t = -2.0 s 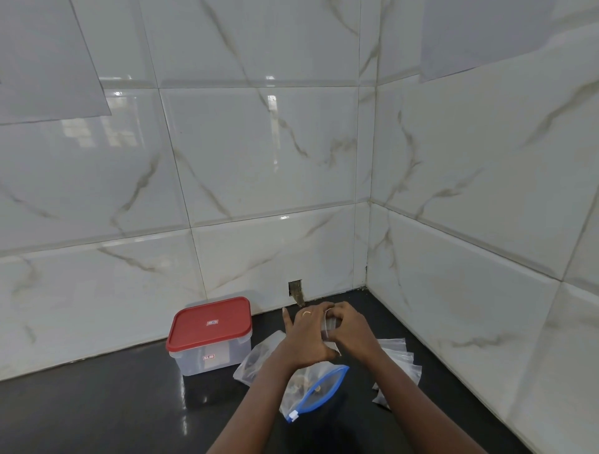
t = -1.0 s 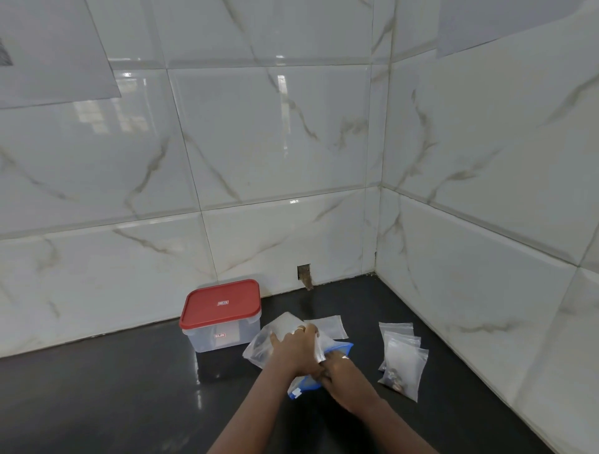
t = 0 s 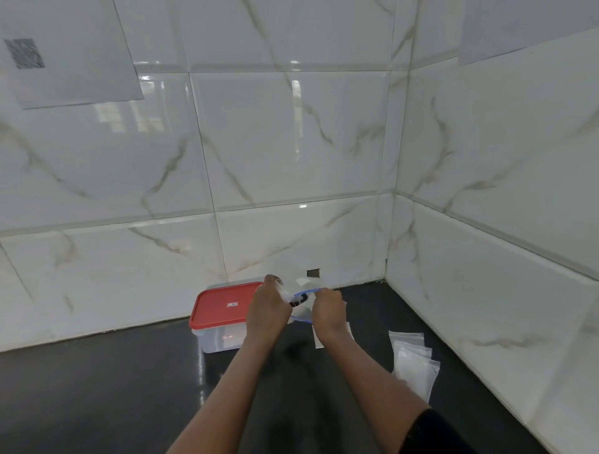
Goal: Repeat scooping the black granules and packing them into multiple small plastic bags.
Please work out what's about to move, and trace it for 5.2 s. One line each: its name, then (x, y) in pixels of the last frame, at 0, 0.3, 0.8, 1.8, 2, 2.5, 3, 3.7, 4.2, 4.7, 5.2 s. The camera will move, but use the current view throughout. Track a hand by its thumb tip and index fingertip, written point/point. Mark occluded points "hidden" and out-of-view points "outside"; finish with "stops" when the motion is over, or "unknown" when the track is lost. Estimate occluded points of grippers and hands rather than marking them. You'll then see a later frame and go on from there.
large clear bag with blue zipper: (303, 305) (310, 321) (314, 336) (313, 321) (314, 322) (316, 337) (325, 339) (305, 334) (320, 341) (305, 336) (300, 339)
small clear zip bag: (283, 291) (288, 310) (288, 316) (292, 302) (291, 303) (295, 317) (307, 311) (286, 313) (303, 313) (287, 307) (287, 312)
small wooden spoon: hidden (310, 319) (302, 339) hidden hidden hidden hidden (309, 330) (313, 343) hidden hidden
left hand: (290, 299)/(280, 285) (302, 317)/(287, 307) (291, 327)/(288, 313) (293, 314)/(293, 290) (289, 317)/(290, 296) (306, 329)/(294, 307) (309, 319)/(306, 301) (286, 318)/(286, 304) (313, 323)/(302, 300) (290, 316)/(287, 296) (293, 323)/(288, 300)
right hand: (326, 298)/(320, 296) (321, 329)/(315, 327) (304, 349)/(311, 354) (298, 321)/(301, 324) (305, 329)/(307, 326) (312, 357)/(309, 353) (333, 350)/(328, 345) (323, 332)/(320, 331) (317, 364)/(318, 355) (305, 345)/(303, 327) (296, 340)/(293, 349)

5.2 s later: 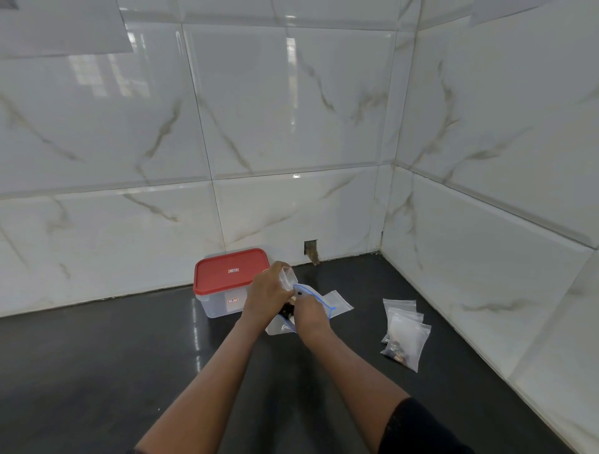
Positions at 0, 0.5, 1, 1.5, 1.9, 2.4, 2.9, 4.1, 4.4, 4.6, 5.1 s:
large clear bag with blue zipper: (301, 302) (301, 305) (296, 305) (301, 307) (301, 307) (299, 307) (298, 303) (305, 308) (304, 302) (308, 304) (313, 312)
small clear zip bag: (287, 278) (287, 281) (285, 282) (289, 286) (290, 287) (286, 286) (287, 279) (291, 284) (282, 278) (283, 280) (291, 295)
small wooden spoon: hidden hidden hidden hidden (295, 312) (292, 315) (292, 309) (303, 314) (307, 307) (316, 306) (344, 293)
left hand: (294, 288)/(288, 267) (294, 290)/(288, 269) (292, 290)/(285, 270) (297, 294)/(288, 273) (297, 296)/(290, 275) (296, 295)/(289, 274) (293, 288)/(289, 268) (301, 298)/(290, 266) (297, 291)/(281, 265) (299, 292)/(284, 271) (310, 305)/(292, 280)
right hand: (296, 305)/(293, 313) (289, 320)/(296, 310) (286, 318)/(293, 297) (299, 319)/(306, 307) (308, 308)/(309, 306) (303, 313)/(295, 309) (301, 298)/(295, 297) (319, 307)/(320, 303) (327, 301)/(322, 300) (346, 299)/(335, 301) (383, 295)/(367, 292)

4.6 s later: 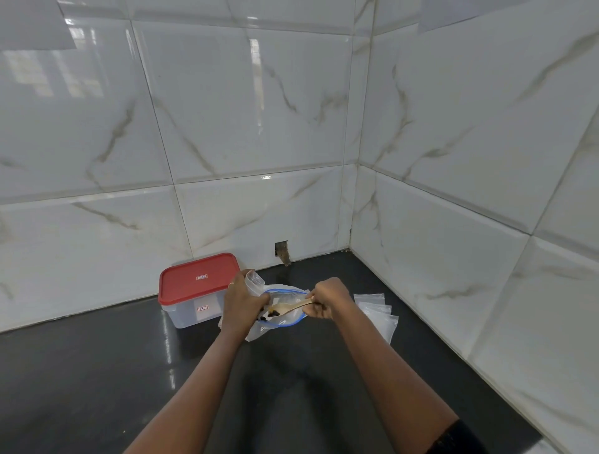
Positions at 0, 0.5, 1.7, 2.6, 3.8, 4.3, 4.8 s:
large clear bag with blue zipper: (280, 305) (286, 313) (282, 311) (271, 312) (276, 317) (271, 315) (271, 312)
small clear zip bag: (254, 283) (262, 298) (261, 298) (247, 302) (255, 303) (249, 300) (250, 301)
small wooden spoon: (288, 307) (314, 292) (307, 303) (264, 322) (271, 338) (264, 330) (264, 324)
left hand: (270, 294)/(254, 274) (282, 307)/(263, 283) (271, 301)/(259, 286) (259, 302)/(249, 286) (269, 307)/(258, 290) (263, 302)/(255, 286) (265, 303)/(255, 286)
right hand: (317, 297)/(306, 301) (351, 290)/(336, 289) (337, 304)/(323, 294) (277, 327)/(270, 326) (288, 324)/(289, 324) (282, 319)/(282, 317) (282, 317)/(271, 315)

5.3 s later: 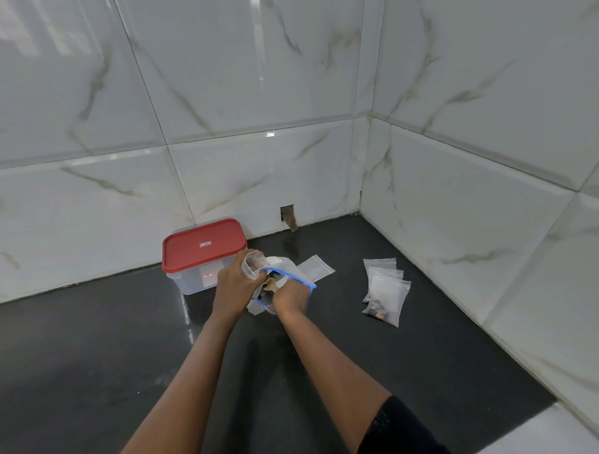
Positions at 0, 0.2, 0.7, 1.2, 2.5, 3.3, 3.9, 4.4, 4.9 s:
large clear bag with blue zipper: (277, 280) (278, 280) (279, 281) (272, 278) (289, 277) (285, 279) (280, 267) (280, 270) (272, 269)
small wooden spoon: (271, 286) (273, 290) (272, 304) (269, 290) (313, 287) (277, 260) (295, 263) (277, 274) (270, 277)
left hand: (267, 267)/(257, 251) (268, 268)/(259, 252) (271, 271)/(262, 253) (262, 267)/(253, 250) (281, 271)/(264, 252) (280, 274)/(263, 254) (264, 257)/(254, 245) (269, 262)/(257, 249) (263, 258)/(251, 245)
right hand: (284, 286)/(277, 283) (283, 291)/(283, 289) (290, 290)/(286, 287) (283, 283)/(280, 283) (346, 291)/(335, 292) (293, 265)/(291, 241) (325, 257)/(309, 253) (285, 272)/(283, 274) (278, 271)/(278, 271)

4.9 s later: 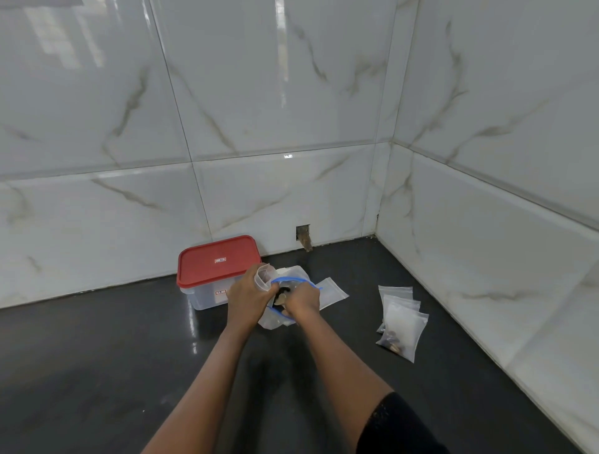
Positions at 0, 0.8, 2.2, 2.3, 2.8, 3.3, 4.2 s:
large clear bag with blue zipper: (286, 292) (288, 291) (291, 289) (292, 289) (296, 287) (299, 292) (292, 297)
small wooden spoon: (283, 299) (282, 296) hidden hidden (295, 294) (326, 291) (287, 274)
left hand: (278, 280)/(267, 265) (276, 279)/(263, 264) (284, 283)/(270, 266) (284, 282)/(271, 265) (284, 275)/(269, 262) (290, 285)/(269, 267) (288, 285)/(267, 265)
right hand: (292, 294)/(291, 293) (295, 297)/(294, 289) (296, 293)/(295, 294) (295, 294)/(296, 295) (307, 295)/(308, 286) (353, 292)/(344, 292) (304, 279)/(295, 262)

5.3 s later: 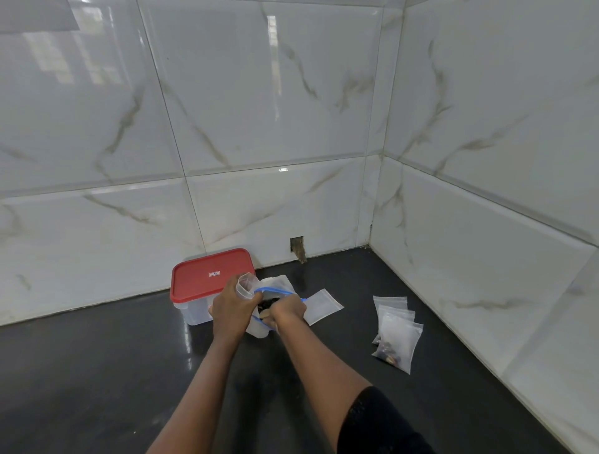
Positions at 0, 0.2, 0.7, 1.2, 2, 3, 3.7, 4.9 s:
large clear bag with blue zipper: (271, 299) (271, 299) (270, 298) (286, 299) (294, 302) (285, 298) (268, 313) (273, 326)
small clear zip bag: (247, 286) (248, 287) (250, 292) (261, 287) (268, 289) (258, 286) (236, 292) (345, 333)
small wooden spoon: (266, 314) (265, 311) (275, 307) (284, 304) (313, 284) (315, 294) (276, 319) (283, 341)
left hand: (260, 288)/(245, 273) (261, 290)/(247, 274) (263, 295)/(248, 280) (275, 288)/(261, 277) (284, 293)/(264, 276) (278, 288)/(258, 274) (260, 295)/(243, 278) (330, 310)/(335, 308)
right hand: (291, 302)/(285, 299) (289, 300)/(284, 299) (276, 306)/(281, 304) (298, 307)/(302, 301) (344, 287)/(338, 284) (340, 296)/(335, 292) (291, 323)/(285, 326) (367, 318)/(363, 320)

